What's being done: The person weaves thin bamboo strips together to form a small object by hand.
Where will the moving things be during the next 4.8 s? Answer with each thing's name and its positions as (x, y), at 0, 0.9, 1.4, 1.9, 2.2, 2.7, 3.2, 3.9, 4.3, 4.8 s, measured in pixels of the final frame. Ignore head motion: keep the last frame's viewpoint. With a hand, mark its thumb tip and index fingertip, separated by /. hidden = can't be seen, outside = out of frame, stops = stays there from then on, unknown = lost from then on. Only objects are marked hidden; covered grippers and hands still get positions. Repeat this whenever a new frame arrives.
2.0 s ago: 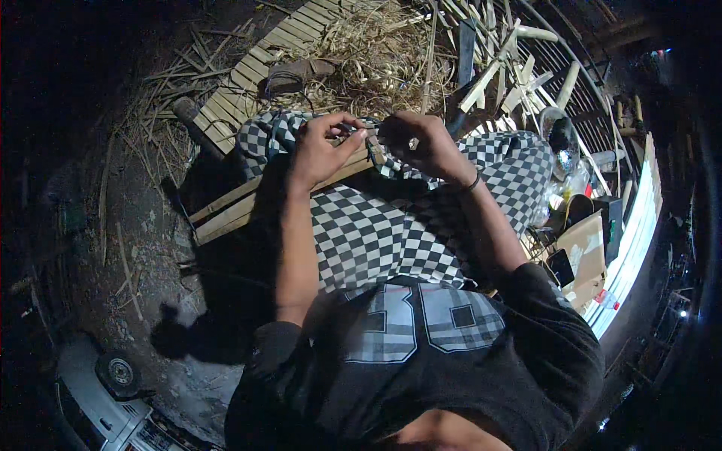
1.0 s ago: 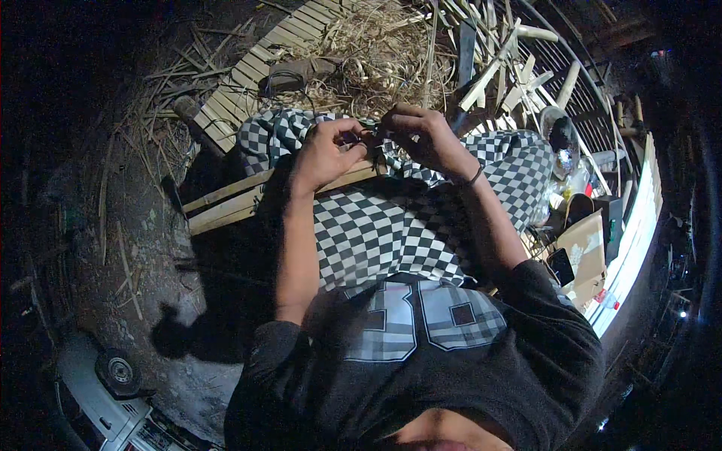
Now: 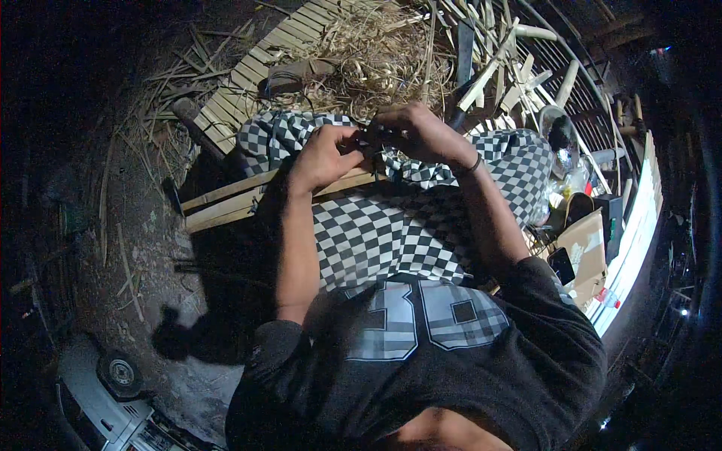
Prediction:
thin black binding cord: (370, 138) (374, 119) (365, 119) (377, 127) (379, 127) (375, 128) (375, 127) (385, 126) (387, 136) (384, 127)
left hand: (362, 149)/(358, 132) (366, 149)/(354, 146) (369, 147)/(354, 144) (377, 154)/(366, 141) (377, 157)/(369, 142) (375, 164)/(346, 147) (370, 154)/(358, 145) (381, 148)/(371, 139) (377, 170)/(366, 149) (384, 155)/(374, 139)
right hand: (389, 135)/(383, 126) (363, 86)/(353, 84) (367, 63)/(359, 71) (394, 65)/(381, 71) (393, 62)/(389, 78) (364, 61)/(357, 70) (372, 55)/(357, 55) (400, 56)/(404, 76) (367, 74)/(359, 73) (375, 57)/(375, 71)

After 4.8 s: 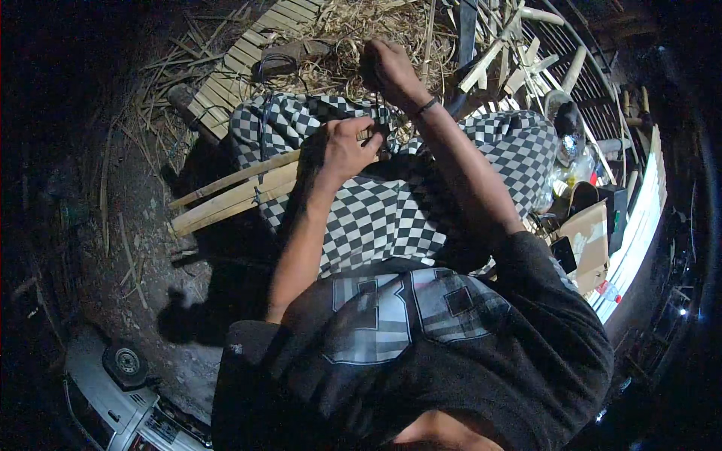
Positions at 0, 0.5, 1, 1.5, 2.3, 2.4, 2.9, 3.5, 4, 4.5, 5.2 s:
thin black binding cord: (379, 108) (388, 111) (400, 107) (419, 101) (417, 81) (410, 84) (367, 108) (370, 107) (418, 86) (378, 85) (382, 151)
left hand: (379, 138)/(369, 121) (387, 134)/(377, 119) (360, 137)/(360, 122) (362, 125)/(366, 108) (366, 123)/(363, 110) (364, 123)/(359, 110) (358, 111)/(348, 95) (360, 115)/(353, 97) (344, 99)/(339, 82) (344, 94)/(338, 85) (351, 110)/(345, 95)
right hand: (368, 36)/(368, 51) (377, 35)/(381, 48) (430, 41)/(428, 59) (496, 54)/(484, 60) (477, 35)/(463, 38) (476, 37)/(452, 34) (374, 96)/(365, 89) (379, 89)/(377, 86) (501, 36)/(491, 47) (416, 56)/(404, 60) (366, 101)/(368, 100)

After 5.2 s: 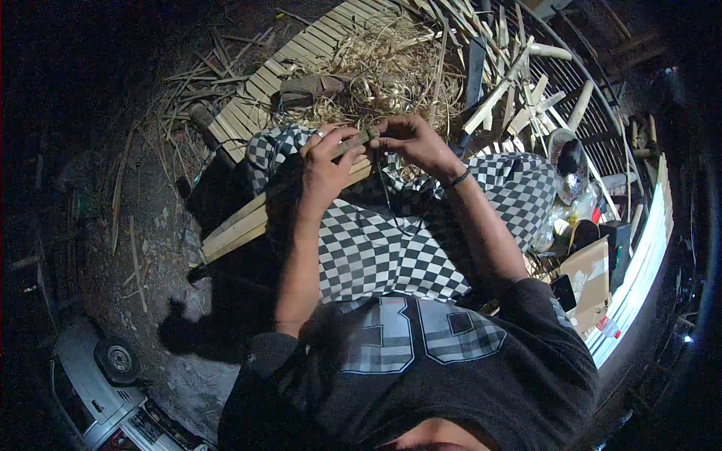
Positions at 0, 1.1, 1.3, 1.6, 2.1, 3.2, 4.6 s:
thin black binding cord: (386, 189) (377, 141) (380, 142) (389, 125) (457, 130) (390, 156) (387, 169)
left hand: (358, 149)/(353, 135) (348, 142)/(345, 127) (349, 136)/(347, 123) (348, 132)/(347, 121) (356, 133)/(356, 131) (375, 152)/(376, 142) (382, 157)/(374, 144)
right hand: (373, 141)/(375, 139) (378, 133)/(384, 123) (386, 123)/(395, 115) (413, 96)/(412, 91) (590, 123)/(577, 115) (398, 147)/(398, 144) (381, 150)/(381, 156)

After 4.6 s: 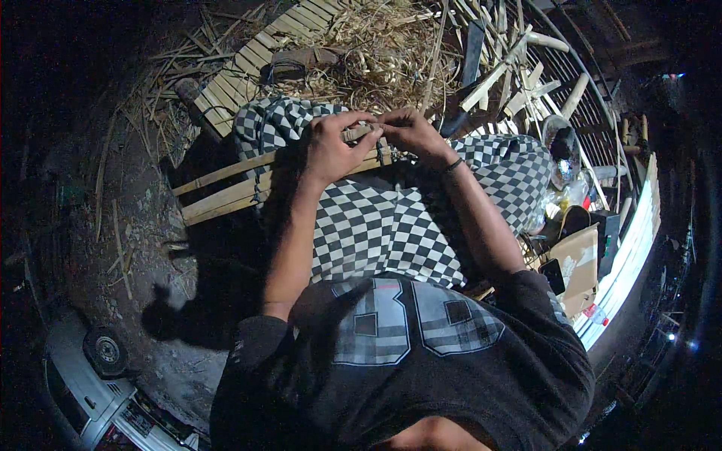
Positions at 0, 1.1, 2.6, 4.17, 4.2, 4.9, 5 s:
thin black binding cord: (381, 144) (382, 131) (385, 133) (381, 133) (381, 133) (379, 129) (375, 129)
right hand: (376, 125)/(375, 132) (401, 145)/(393, 135) (398, 140)/(394, 116) (390, 138)/(381, 125) (390, 137)/(382, 124) (389, 130)/(383, 120) (388, 132)/(381, 121)

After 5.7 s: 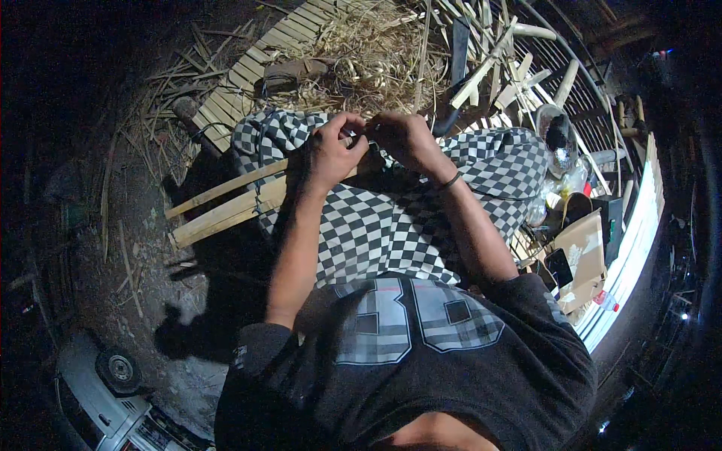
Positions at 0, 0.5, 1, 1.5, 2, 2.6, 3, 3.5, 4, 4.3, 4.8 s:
thin black binding cord: (369, 133) (372, 136) (476, 155) (510, 177) (517, 186) (384, 153) (380, 149) (380, 142) (373, 153) (371, 150) (368, 148)
right hand: (379, 134)/(376, 127) (393, 143)/(393, 126) (606, 219)/(608, 201) (678, 270)/(679, 258) (667, 223)/(674, 212) (406, 147)/(400, 134) (403, 146)/(405, 130) (401, 143)/(406, 131) (386, 148)/(388, 138) (382, 154)/(387, 149) (380, 150)/(382, 145)

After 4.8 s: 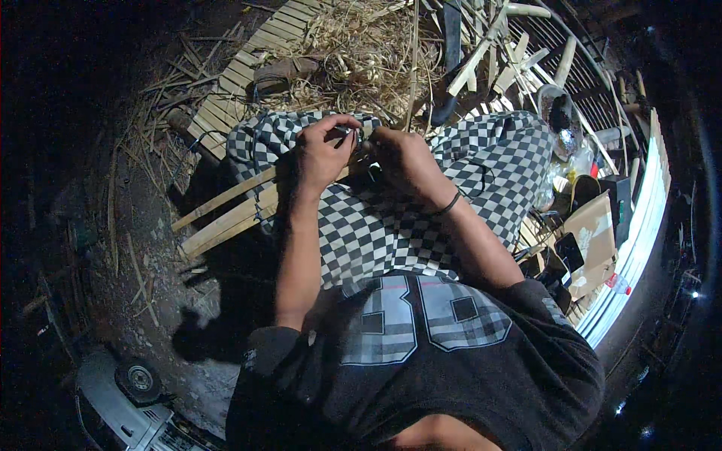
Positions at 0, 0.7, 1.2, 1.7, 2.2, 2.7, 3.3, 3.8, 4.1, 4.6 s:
thin black binding cord: (364, 144) (370, 146) (372, 149) (367, 136) (366, 130) (358, 112) (339, 92) (346, 100) (373, 154) (365, 147)
left hand: (357, 129)/(358, 121) (354, 130)/(356, 122) (358, 133)/(361, 125) (357, 133)/(360, 125) (357, 134)/(360, 126) (360, 139)/(356, 126) (369, 141)/(368, 126) (366, 140)/(367, 128) stops
right hand: (377, 146)/(379, 140) (368, 116)/(369, 127) (372, 120)/(364, 129) (381, 101)/(373, 107) (376, 94)/(368, 91) (346, 58)/(348, 64) outside outside (375, 102)/(346, 84) (384, 130)/(371, 129)

